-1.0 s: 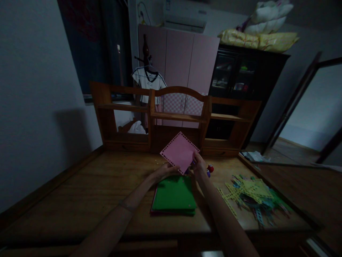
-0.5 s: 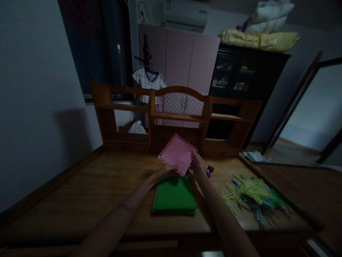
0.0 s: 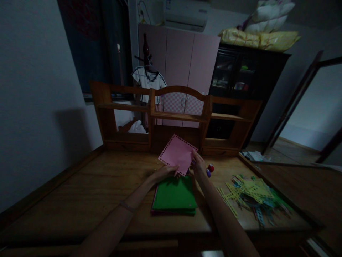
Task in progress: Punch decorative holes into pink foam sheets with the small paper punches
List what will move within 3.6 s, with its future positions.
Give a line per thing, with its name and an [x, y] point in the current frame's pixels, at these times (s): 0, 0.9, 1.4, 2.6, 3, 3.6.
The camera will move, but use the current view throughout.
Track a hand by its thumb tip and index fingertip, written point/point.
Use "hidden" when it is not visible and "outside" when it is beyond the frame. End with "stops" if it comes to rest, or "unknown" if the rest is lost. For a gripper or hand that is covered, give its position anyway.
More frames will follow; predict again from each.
pink foam sheet with punched border: [177, 154] [169, 149] [172, 144] [169, 148] [166, 147] [159, 144]
left hand: [178, 167]/[176, 173] [176, 159]/[180, 166] [175, 158]/[177, 164] [175, 160]/[176, 163] [171, 156]/[174, 164] [167, 153]/[168, 165]
right hand: [194, 152]/[191, 153] [183, 158]/[180, 158] [184, 157]/[183, 160] [182, 159]/[181, 162] [187, 155]/[183, 158] [204, 152]/[196, 154]

